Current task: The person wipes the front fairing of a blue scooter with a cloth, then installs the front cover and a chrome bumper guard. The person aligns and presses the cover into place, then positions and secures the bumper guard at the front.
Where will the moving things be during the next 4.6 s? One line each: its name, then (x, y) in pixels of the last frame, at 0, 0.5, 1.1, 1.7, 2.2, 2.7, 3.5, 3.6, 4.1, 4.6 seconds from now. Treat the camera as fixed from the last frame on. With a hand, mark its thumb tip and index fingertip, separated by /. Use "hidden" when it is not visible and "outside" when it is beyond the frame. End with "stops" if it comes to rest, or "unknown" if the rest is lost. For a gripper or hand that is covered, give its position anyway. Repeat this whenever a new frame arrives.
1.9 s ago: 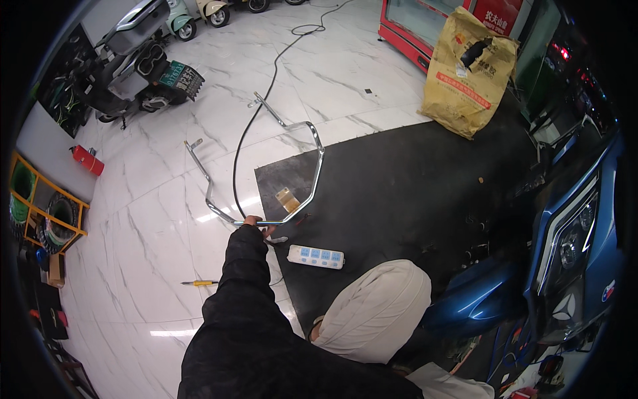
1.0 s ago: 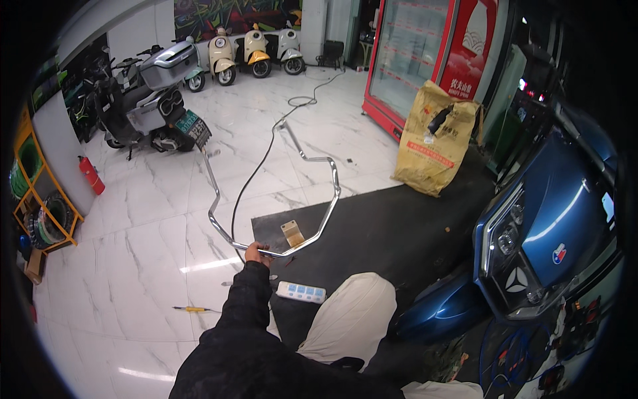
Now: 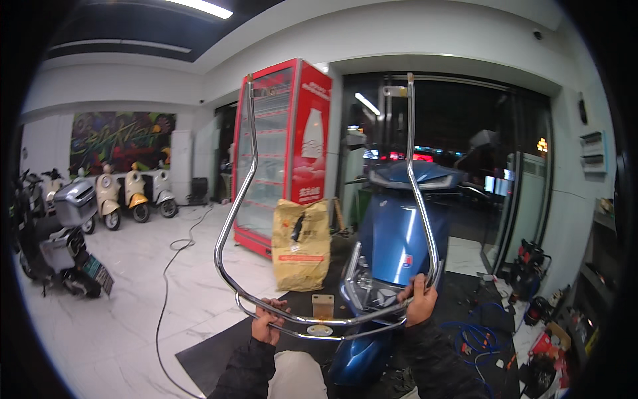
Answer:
chrome bumper guard: (322, 321) (359, 356) outside (369, 363) (383, 309) (390, 255) (370, 309) (368, 311) (351, 344) (356, 349)
left hand: (274, 320)/(268, 302) (309, 345)/(307, 325) (295, 377)/(292, 363) (316, 310)/(315, 314) (317, 229)/(321, 249) (343, 190)/(346, 208) (335, 245)/(340, 263) (333, 249)/(335, 267) (304, 291)/(310, 306) (306, 299)/(312, 313)
right hand: (415, 278)/(411, 279) (472, 329)/(461, 341) (464, 363)/(458, 372) (489, 282)/(490, 297) (495, 227)/(493, 239) (477, 224)/(477, 230) (453, 273)/(449, 281) (453, 275)/(450, 284) (436, 307)/(433, 313) (432, 310)/(429, 318)

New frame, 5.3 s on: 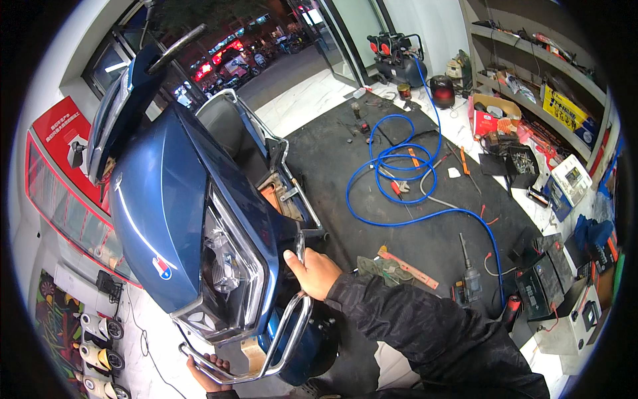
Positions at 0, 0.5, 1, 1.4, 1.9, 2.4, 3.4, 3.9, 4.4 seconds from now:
chrome bumper guard: (261, 372) (256, 356) (248, 359) (254, 360) (260, 354) (250, 361) (240, 364) (247, 376) (255, 369)
left hand: (184, 354)/(205, 359) (182, 341)/(202, 341) (175, 342)/(193, 340) (176, 348)/(197, 340) (183, 344)/(204, 336) (173, 342)/(199, 340) (166, 346)/(189, 346) (169, 353)/(191, 357) (177, 349)/(199, 349)
right hand: (284, 250)/(300, 266) (283, 236)/(294, 251) (285, 226)/(289, 247) (295, 223)/(297, 234) (301, 221)/(304, 207) (295, 267)/(296, 240) (283, 244)/(281, 242) (286, 258)/(282, 256) (304, 242)/(300, 249)

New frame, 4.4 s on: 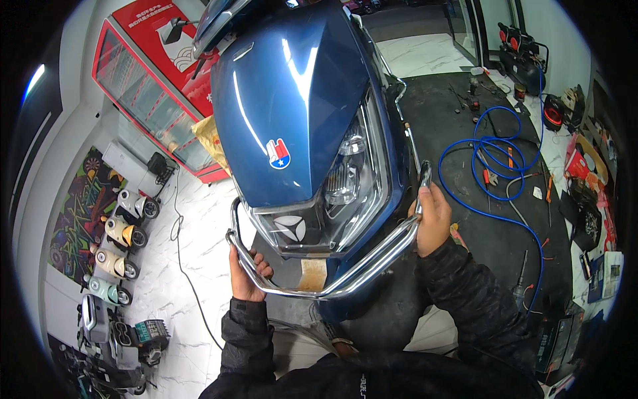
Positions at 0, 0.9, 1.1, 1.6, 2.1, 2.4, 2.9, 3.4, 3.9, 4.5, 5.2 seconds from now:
chrome bumper guard: (311, 294) (296, 303) (310, 300) (311, 302) (324, 304) (316, 295) (319, 282) (336, 300) (329, 285) (320, 278) (317, 283)
left hand: (228, 247)/(252, 253) (210, 250)/(232, 263) (215, 252)/(239, 266) (218, 255)/(241, 263) (239, 259)/(261, 265) (236, 248)/(258, 252) (236, 237)/(256, 248) (256, 260)/(274, 263) (252, 244)/(270, 248) (239, 232)/(261, 223) (237, 235)/(259, 238)
right hand: (423, 186)/(413, 190) (417, 186)/(406, 181) (423, 178)/(414, 186) (428, 182)/(415, 175) (428, 192)/(417, 189) (424, 194)/(413, 189) (430, 178)/(414, 178) (439, 206)/(431, 193) (425, 192)/(420, 182) (433, 175)/(420, 171) (451, 174)/(438, 183)

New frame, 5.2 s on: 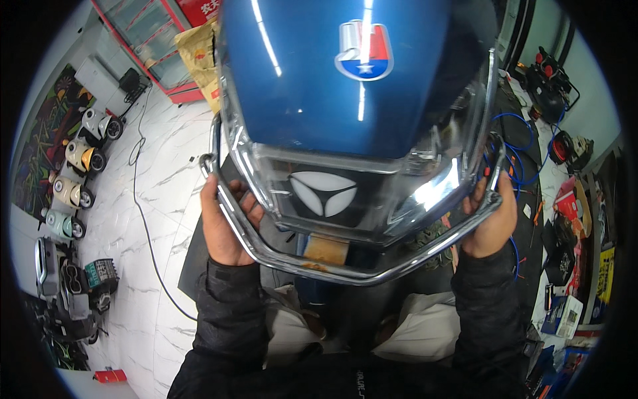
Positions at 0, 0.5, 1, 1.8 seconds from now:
chrome bumper guard: (324, 272) (334, 283) (332, 286) (316, 306)
left hand: (207, 178)/(238, 186) (215, 186)/(248, 191) (224, 196)/(253, 202) (186, 216)/(200, 222)
right hand: (505, 175)/(489, 178) (517, 186)/(499, 187) (506, 196)/(488, 186) (495, 180)/(476, 186)

